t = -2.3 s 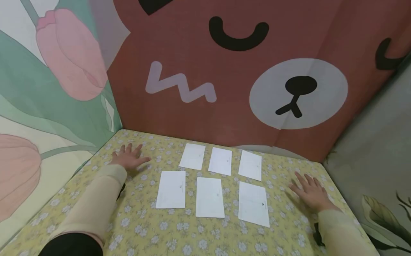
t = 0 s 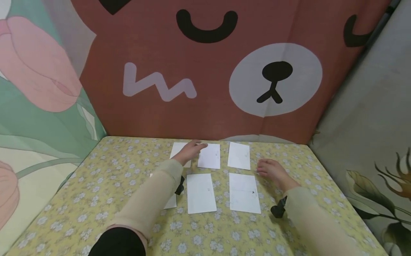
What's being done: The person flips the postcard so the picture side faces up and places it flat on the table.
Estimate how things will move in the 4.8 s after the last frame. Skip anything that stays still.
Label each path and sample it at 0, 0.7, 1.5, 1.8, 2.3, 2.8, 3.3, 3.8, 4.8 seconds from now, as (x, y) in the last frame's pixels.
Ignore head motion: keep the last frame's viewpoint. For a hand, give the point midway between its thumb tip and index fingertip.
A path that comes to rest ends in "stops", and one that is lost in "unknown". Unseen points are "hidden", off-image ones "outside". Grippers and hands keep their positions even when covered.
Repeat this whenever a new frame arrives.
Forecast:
blue postcard with white back: (239, 156) (239, 156) (239, 156) (239, 156) (239, 155) (239, 149) (237, 150) (239, 151) (246, 144)
left hand: (206, 143) (224, 148) (231, 149) (230, 149) (229, 149) (232, 146) (234, 141) (237, 144) (233, 147)
right hand: (261, 162) (255, 166) (253, 167) (252, 169) (252, 168) (252, 161) (247, 162) (245, 164) (253, 159)

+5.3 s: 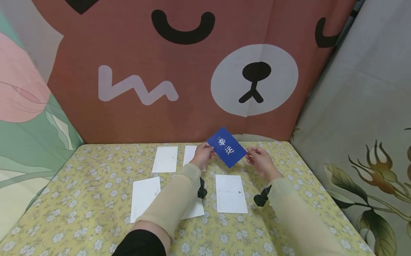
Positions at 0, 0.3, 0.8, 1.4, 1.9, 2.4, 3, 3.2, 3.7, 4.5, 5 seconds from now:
blue postcard with white back: (227, 147) (225, 151) (225, 154) (227, 157) stops
left hand: (214, 148) (212, 145) (212, 145) (220, 156) (221, 153) (220, 153) (213, 143) (205, 140) (189, 139) (185, 145) (185, 145)
right hand: (250, 150) (245, 157) (240, 162) (242, 164) (243, 166) (242, 167) (242, 165) (240, 163) (231, 160) (211, 164) (208, 165)

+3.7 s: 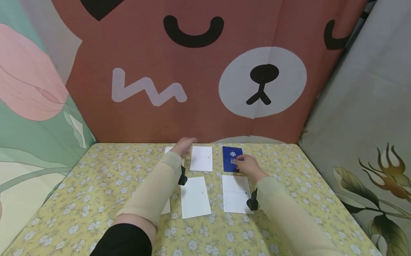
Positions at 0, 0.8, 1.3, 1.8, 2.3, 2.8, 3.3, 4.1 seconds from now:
green postcard with large characters: (202, 159) (202, 159) (202, 159) (202, 158) (204, 156) (205, 149) (206, 148) (211, 149)
right hand: (237, 161) (218, 165) (215, 165) (216, 165) (217, 164) (217, 162) (208, 164) (208, 165)

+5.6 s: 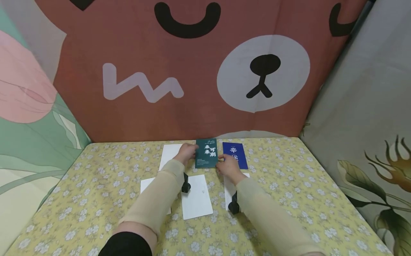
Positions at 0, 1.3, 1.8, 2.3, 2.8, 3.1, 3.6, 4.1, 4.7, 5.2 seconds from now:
left hand: (198, 146) (187, 140) (166, 140) (163, 144) (159, 146) (160, 147) (163, 149) (162, 144) (168, 141) (174, 141)
right hand: (220, 161) (220, 159) (209, 159) (194, 163) (187, 161) (187, 161) (186, 162) (187, 160) (188, 161) (187, 165)

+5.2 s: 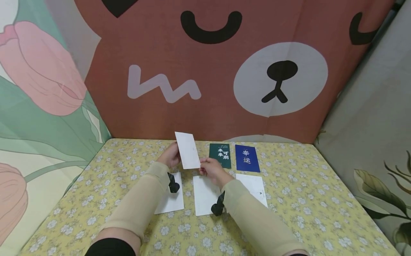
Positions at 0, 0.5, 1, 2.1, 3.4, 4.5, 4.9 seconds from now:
red postcard with white back: (187, 150) (186, 154) (194, 150) (194, 149) (195, 152) stops
left hand: (189, 140) (189, 138) (188, 139) (183, 140) (187, 149) (187, 152) (179, 152)
right hand: (200, 164) (200, 165) (198, 164) (210, 160) (207, 162) (206, 162) (202, 165)

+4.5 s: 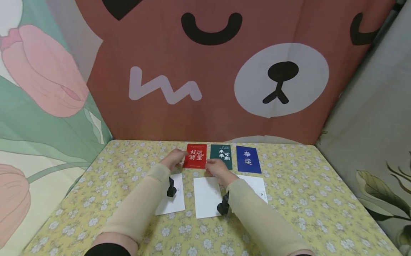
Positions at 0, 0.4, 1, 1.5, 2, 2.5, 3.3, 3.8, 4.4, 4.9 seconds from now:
dark green postcard with small text: (172, 196) (172, 196) (172, 196) (172, 196) (172, 196) (169, 192) (169, 185) (169, 181) (170, 181) (170, 173)
left hand: (188, 153) (180, 153) (160, 165) (155, 181) (155, 189) (155, 189) (164, 194) (162, 192) (163, 192) (162, 186)
right hand: (207, 163) (203, 166) (194, 174) (185, 177) (180, 174) (182, 175) (184, 171) (186, 168) (189, 164) (190, 164)

